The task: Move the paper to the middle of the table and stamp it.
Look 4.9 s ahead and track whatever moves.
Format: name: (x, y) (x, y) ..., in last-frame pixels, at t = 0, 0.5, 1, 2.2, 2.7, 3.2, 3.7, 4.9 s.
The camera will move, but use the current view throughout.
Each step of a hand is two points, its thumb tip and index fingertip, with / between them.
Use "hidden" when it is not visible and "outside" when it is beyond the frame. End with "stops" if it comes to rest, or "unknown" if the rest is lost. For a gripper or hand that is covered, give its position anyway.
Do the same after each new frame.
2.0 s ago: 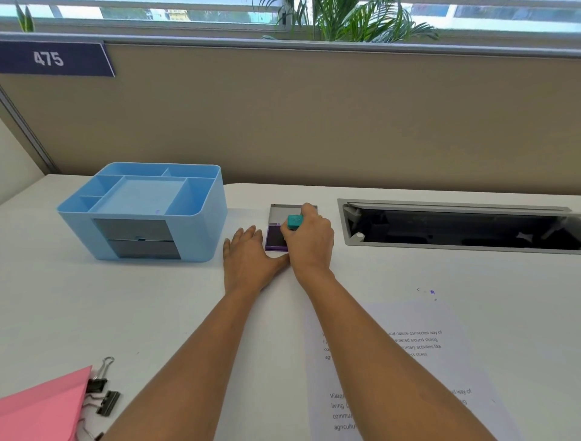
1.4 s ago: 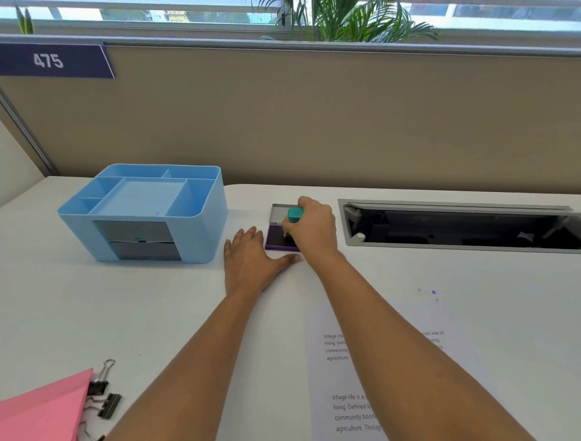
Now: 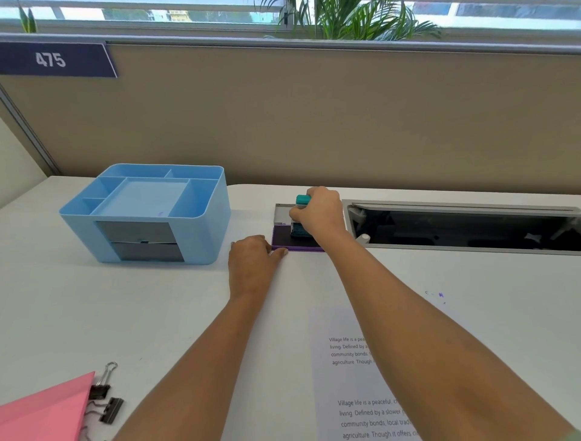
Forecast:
teal-handled rubber stamp: (301, 216) (300, 211) (300, 217) (329, 218) (441, 332) outside outside outside
purple ink pad with grey lid: (287, 234) (287, 233) (286, 233) (299, 230) stops
left hand: (284, 241)/(266, 245) (280, 239)/(265, 242) (281, 239)/(266, 240) (278, 245)/(262, 242) (298, 360)/(285, 332) outside outside outside
right hand: (295, 207)/(306, 205) (293, 202)/(301, 200) (294, 209)/(304, 206) (325, 202)/(334, 204) (427, 310)/(439, 300) outside outside outside

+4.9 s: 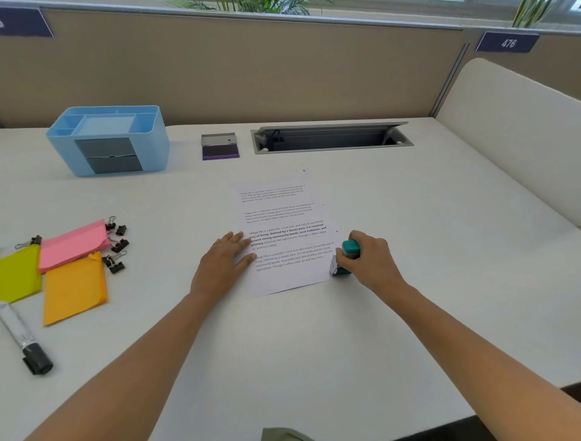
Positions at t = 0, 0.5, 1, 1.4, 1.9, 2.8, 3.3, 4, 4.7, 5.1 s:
teal-handled rubber stamp: (345, 258) (343, 256) (344, 256) (343, 255) (351, 248) (326, 215) (259, 155) (250, 140) stops
left hand: (252, 251)/(248, 234) (252, 251)/(248, 234) (251, 252)/(248, 234) (251, 251)/(248, 234) (251, 252)/(248, 234) (244, 244)/(243, 231) (212, 174)/(213, 173) (197, 137)/(194, 136) (197, 131)/(200, 132) (195, 119)/(200, 119)
right hand: (339, 250)/(354, 254) (337, 248)/(354, 250) (337, 247)/(355, 251) (337, 246)/(354, 250) (344, 238)/(361, 245) (321, 202)/(337, 216) (262, 152)/(266, 153) (249, 143)/(257, 142) stops

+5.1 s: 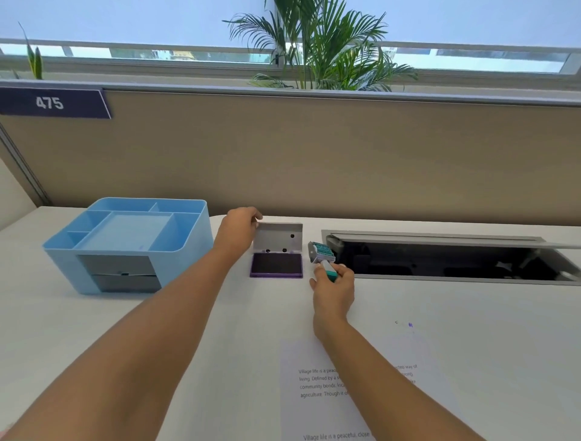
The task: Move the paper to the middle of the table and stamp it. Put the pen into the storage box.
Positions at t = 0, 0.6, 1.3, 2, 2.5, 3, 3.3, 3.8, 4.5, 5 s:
teal-handled rubber stamp: (325, 260) (323, 260) (293, 256) stops
purple ink pad with grey lid: (277, 253) (278, 265) (270, 264) stops
left hand: (250, 218)/(257, 216) (262, 277)/(262, 261) (259, 270)/(261, 257) (258, 271)/(261, 257) (259, 271)/(259, 256) (252, 277)/(250, 251) (242, 310)/(244, 291) (212, 426)/(221, 386) outside outside
right hand: (319, 265)/(330, 263) (315, 265)/(328, 267) (281, 262)/(298, 263) (284, 266)/(299, 265) (282, 264)/(302, 264) (276, 283)/(306, 270) (273, 298)/(300, 285) (232, 405)/(232, 377) outside outside

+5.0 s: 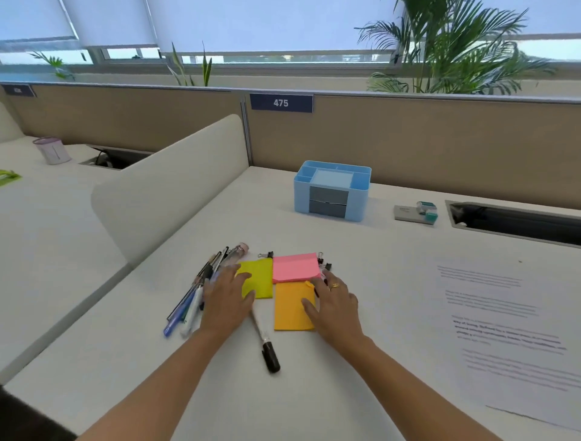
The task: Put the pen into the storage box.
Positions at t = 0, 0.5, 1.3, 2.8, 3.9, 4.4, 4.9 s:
white marker with black cap: (263, 339) (263, 339) (287, 359) (282, 275) (281, 276) (309, 230) (364, 156)
white marker with black cap: (193, 309) (214, 273) (216, 292) (255, 272) (274, 274) (303, 230) (358, 150)
long black striped pencil: (192, 287) (192, 287) (220, 256) (214, 272) stops
pink sticky note pad: (296, 267) (327, 265) (343, 268) stops
orange sticky note pad: (293, 306) (323, 306) (342, 308) stops
lime green sticky note pad: (256, 278) (293, 286) stops
light blue pen: (181, 313) (180, 301) (195, 275) (173, 298) stops
left hand: (254, 292)/(248, 279) (251, 281)/(249, 285) (208, 272)/(210, 259) (257, 273)/(258, 262) (281, 283)/(285, 273) (305, 239)/(306, 229) (322, 199)/(315, 175)
right hand: (304, 296)/(310, 273) (300, 294)/(320, 277) (260, 305)/(271, 291) (272, 293)/(275, 288) (270, 268)/(279, 241) (297, 213)/(297, 204) (361, 138)/(365, 132)

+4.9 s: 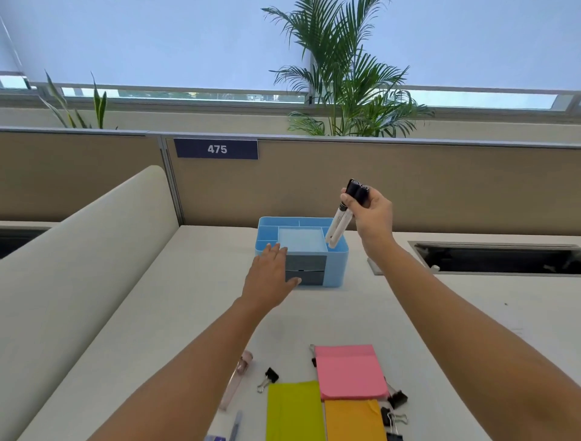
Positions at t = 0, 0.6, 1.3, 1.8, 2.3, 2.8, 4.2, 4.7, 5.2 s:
white marker with black cap: (349, 216) (341, 236) (345, 245) stops
white marker with black cap: (341, 211) (337, 236) (345, 240) stops
black striped pencil: outside outside outside outside outside outside outside outside (240, 399)
long black striped pencil: (150, 418) (150, 418) (150, 418) (150, 418) (150, 418) (150, 418) (163, 396) (164, 400) (216, 346)
left hand: (301, 273)/(284, 241) (298, 272)/(284, 240) (298, 300)/(283, 264) (213, 385)/(209, 354) outside/(148, 413) outside (176, 413)/(164, 418) (177, 413)/(168, 412) (190, 352)/(187, 349)
right hand: (343, 196)/(346, 189) (340, 221)/(344, 213) (351, 249)/(361, 239) (297, 389)/(294, 374) (276, 427)/(271, 406) outside (236, 439)/outside (229, 437)/(212, 436) (241, 369)/(239, 367)

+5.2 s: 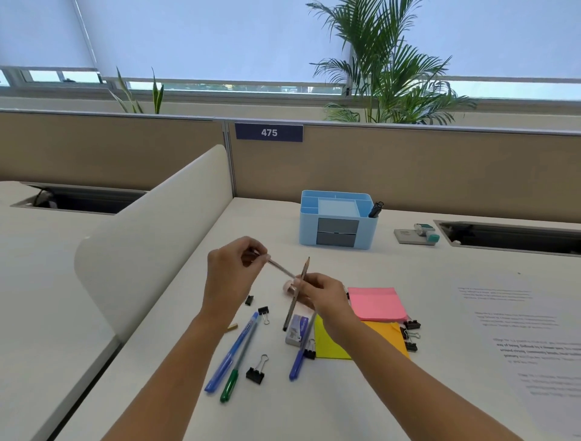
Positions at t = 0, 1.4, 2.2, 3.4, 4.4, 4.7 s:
black striped pencil: (296, 294) (297, 287) (320, 186) (299, 205) stops
long black striped pencil: (277, 266) (292, 274) (320, 173) (296, 201) stops
left hand: (268, 255)/(266, 252) (296, 304)/(296, 293) (317, 230)/(307, 206) (305, 249)/(296, 232) (223, 325)/(221, 318) (218, 331)/(217, 328)
right hand: (295, 281)/(293, 280) (290, 284)/(288, 278) (315, 182)/(316, 178) (307, 218)/(308, 210) (280, 322)/(269, 316) (246, 354)/(234, 337)

